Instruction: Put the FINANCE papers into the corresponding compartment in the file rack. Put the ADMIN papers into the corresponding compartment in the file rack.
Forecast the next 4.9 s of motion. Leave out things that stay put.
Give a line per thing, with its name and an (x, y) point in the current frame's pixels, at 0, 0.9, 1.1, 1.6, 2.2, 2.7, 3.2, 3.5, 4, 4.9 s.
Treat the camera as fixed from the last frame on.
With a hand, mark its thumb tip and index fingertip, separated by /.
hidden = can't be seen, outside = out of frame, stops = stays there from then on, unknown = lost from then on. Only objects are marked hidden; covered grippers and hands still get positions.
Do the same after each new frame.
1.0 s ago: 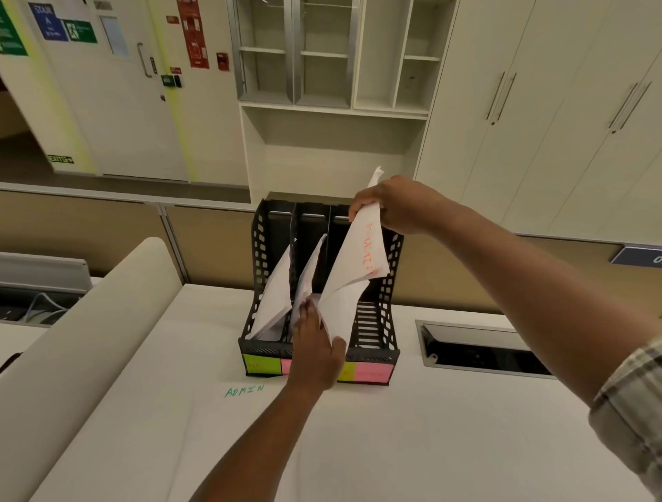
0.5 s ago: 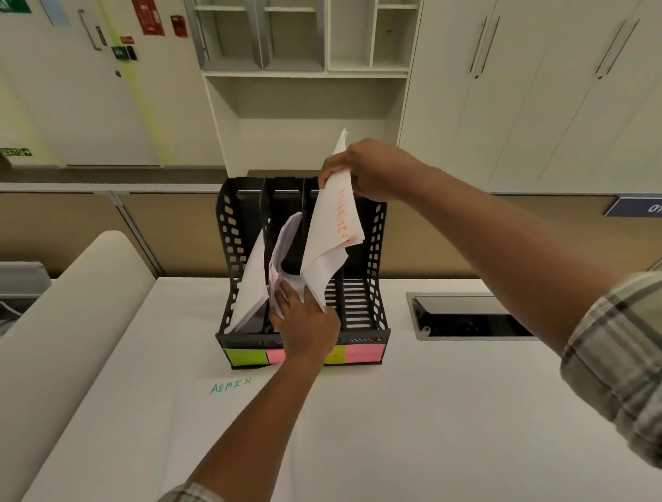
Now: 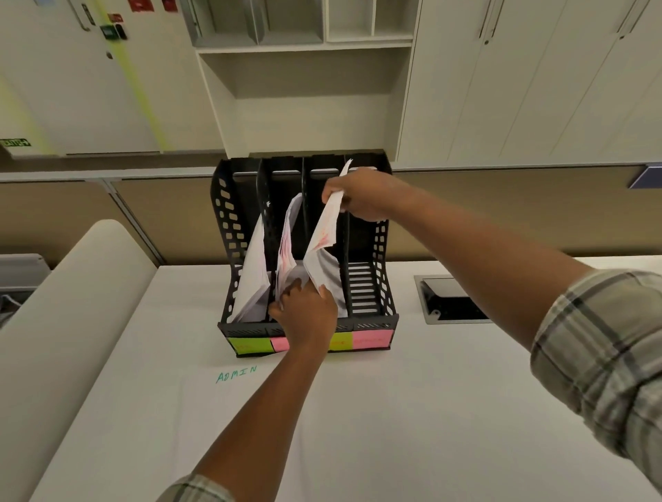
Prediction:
FINANCE papers with orange lettering: (325, 252) (337, 266) stops
ADMIN papers with green lettering: (222, 424) (222, 424) (243, 467) (262, 473) (355, 461) (430, 397) (396, 266) (372, 234) (397, 220) (375, 249)
left hand: (320, 287)/(313, 292) (226, 457)/(218, 423) (200, 481)/(181, 445) (217, 471)/(213, 459) (325, 492)/(318, 463) (400, 420)/(384, 395) (411, 362)/(376, 309) (377, 312)/(338, 262) (378, 317)/(371, 294) (361, 293)/(355, 301)
right hand: (342, 201)/(327, 202) (303, 434)/(300, 401) (287, 460)/(308, 412) (308, 450)/(307, 432) (399, 408)/(420, 351) (432, 309)/(400, 308) (423, 196)/(387, 207) (396, 186)/(364, 186) (420, 171)/(386, 184) (394, 241)/(370, 234)

